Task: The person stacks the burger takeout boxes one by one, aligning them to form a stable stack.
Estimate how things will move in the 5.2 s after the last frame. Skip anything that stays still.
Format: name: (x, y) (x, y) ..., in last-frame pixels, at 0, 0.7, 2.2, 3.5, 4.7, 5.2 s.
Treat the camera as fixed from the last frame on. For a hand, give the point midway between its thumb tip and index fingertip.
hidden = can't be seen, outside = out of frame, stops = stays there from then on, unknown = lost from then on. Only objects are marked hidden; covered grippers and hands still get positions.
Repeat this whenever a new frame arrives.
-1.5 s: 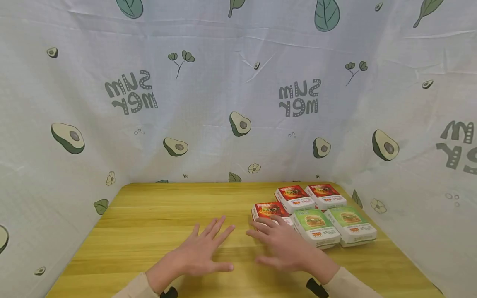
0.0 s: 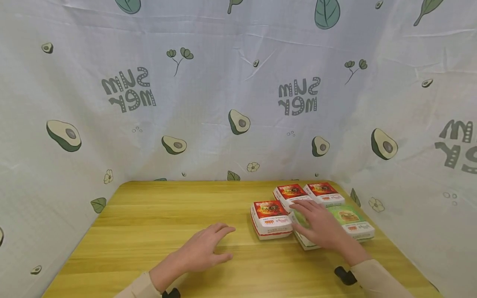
red and white burger box: (271, 219) (271, 219) (271, 219) (272, 219) (254, 216) (244, 214)
left hand: (243, 244) (252, 237) (279, 217) (281, 219) (263, 218) (253, 216)

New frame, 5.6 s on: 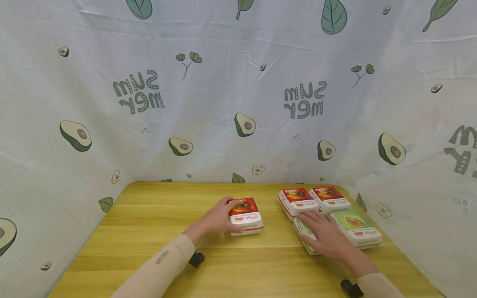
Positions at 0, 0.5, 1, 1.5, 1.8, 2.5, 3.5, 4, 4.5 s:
red and white burger box: (244, 215) (236, 213) (230, 212) stops
green and white burger box: (318, 232) (318, 232) (318, 232) (318, 232) (318, 232) (320, 233) (317, 232) (310, 231) (300, 226)
left hand: (253, 217) (244, 215) (237, 213) (234, 213) stops
right hand: (307, 228) (307, 228) (307, 228) (309, 231) (314, 235) (316, 236) (314, 235) (310, 232) (301, 229)

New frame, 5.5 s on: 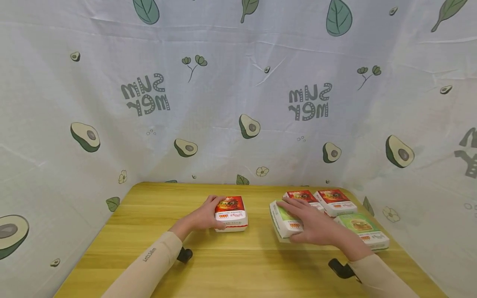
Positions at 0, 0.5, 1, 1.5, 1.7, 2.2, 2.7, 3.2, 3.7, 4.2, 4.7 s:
green and white burger box: (289, 219) (279, 215) (270, 211) (263, 207) (261, 206) (253, 203) (246, 201) (241, 201) (239, 200) stops
right hand: (292, 222) (282, 217) (273, 213) (266, 208) (264, 207) (256, 203) (248, 202) (244, 201) unknown

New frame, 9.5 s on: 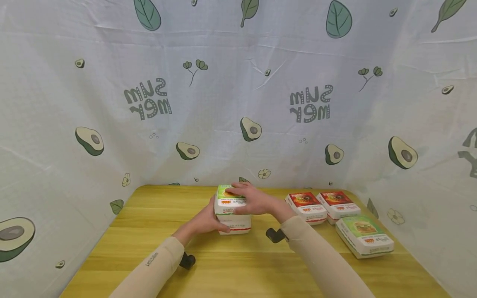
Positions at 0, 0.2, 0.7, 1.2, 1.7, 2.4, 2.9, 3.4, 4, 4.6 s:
left hand: (236, 212) (236, 212) (236, 212) (236, 213) (236, 213) (236, 213) (236, 212) (237, 210) (235, 202) (238, 201)

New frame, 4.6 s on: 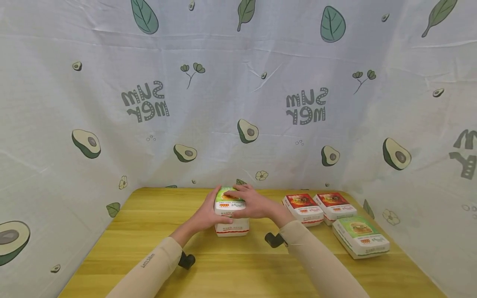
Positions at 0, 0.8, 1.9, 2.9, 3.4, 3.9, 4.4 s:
right hand: (236, 206) (235, 207) (246, 203) (279, 215) (300, 218) (318, 222) (333, 227)

